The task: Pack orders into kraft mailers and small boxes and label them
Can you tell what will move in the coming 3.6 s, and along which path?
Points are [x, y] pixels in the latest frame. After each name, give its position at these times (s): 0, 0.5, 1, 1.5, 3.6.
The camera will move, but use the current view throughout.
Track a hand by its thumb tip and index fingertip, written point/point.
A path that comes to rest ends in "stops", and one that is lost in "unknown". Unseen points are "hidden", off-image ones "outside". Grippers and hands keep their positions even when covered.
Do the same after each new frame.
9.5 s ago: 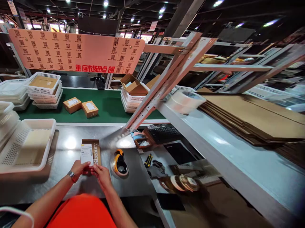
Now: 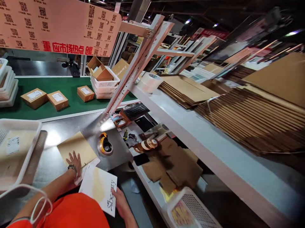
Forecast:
kraft mailer envelope: [78, 154] [76, 153] [81, 158] [76, 162] [64, 158]
white Sbeauty card: [99, 188] [102, 177] [95, 176] [89, 176] hidden
left hand: [79, 175]/[80, 156] [82, 172]/[80, 156] [85, 173]/[87, 162] [80, 179]/[84, 168] [78, 177]/[77, 152]
right hand: [110, 188]/[109, 189] [111, 178]/[109, 176] unknown

